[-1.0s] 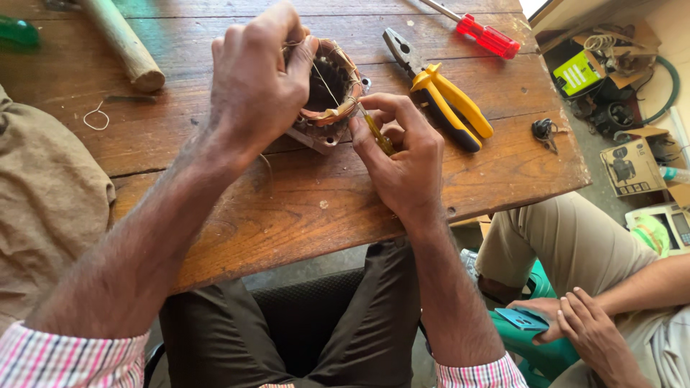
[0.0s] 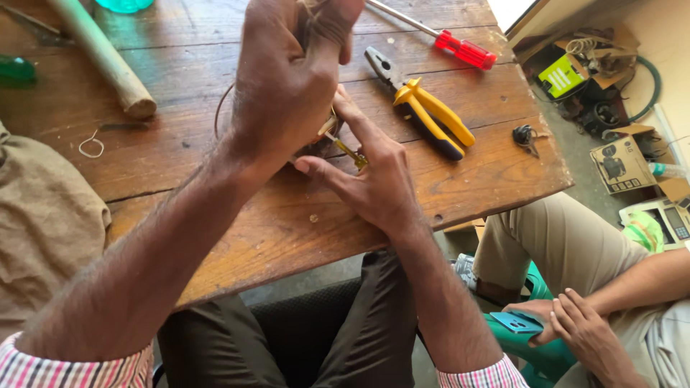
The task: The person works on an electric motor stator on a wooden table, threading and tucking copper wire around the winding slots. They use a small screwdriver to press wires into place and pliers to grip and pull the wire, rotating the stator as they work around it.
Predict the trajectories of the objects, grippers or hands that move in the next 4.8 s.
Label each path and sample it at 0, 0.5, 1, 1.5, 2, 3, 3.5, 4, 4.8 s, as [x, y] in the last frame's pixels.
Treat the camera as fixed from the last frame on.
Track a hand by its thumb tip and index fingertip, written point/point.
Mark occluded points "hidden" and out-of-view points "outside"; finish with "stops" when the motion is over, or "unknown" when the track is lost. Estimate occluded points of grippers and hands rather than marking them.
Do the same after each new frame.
copper-wound motor stator: [321, 127] [284, 103] [305, 102] [307, 100] [304, 105] [279, 102] [309, 108] [322, 117] [310, 113]
small yellow screwdriver: [345, 150] [365, 171] [387, 193] [414, 192] [377, 72] [387, 156] [390, 190] [390, 215] [441, 122]
cream binding thread: [310, 13] [391, 78] [452, 127] [512, 119] [377, 75] [443, 166] [361, 147] [366, 176] [316, 120]
left hand: [349, 2]/[349, 39] [430, 197]/[430, 151] [336, 132]/[328, 70] [340, 126]/[330, 91] [295, 107]/[296, 104] [411, 187]/[414, 127] [358, 143]/[341, 80] [357, 150]/[349, 86] [302, 102]/[291, 104]
right hand: [302, 163]/[333, 89] [384, 143]/[384, 132] [441, 104]/[393, 127] [477, 91]/[410, 122] [363, 73]/[342, 52] [399, 141]/[394, 121] [434, 125]/[398, 140] [426, 153]/[389, 163] unknown

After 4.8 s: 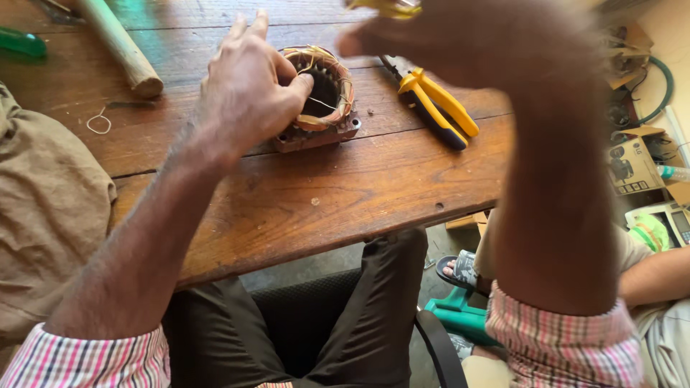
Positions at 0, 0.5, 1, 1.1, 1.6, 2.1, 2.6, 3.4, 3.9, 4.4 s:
copper-wound motor stator: [315, 97] [309, 97] [309, 97] [319, 98] [320, 99] [318, 99] [319, 100] [318, 98] [330, 104] [335, 108]
small yellow screwdriver: [445, 108] [482, 46] [392, 130] [388, 129] [390, 131] [385, 127] [386, 122] [402, 89] [373, 140] [357, 140]
cream binding thread: [320, 102] [317, 100] [312, 96] [312, 96] [312, 96] [312, 96] [312, 96] [331, 96] [342, 96] [347, 87]

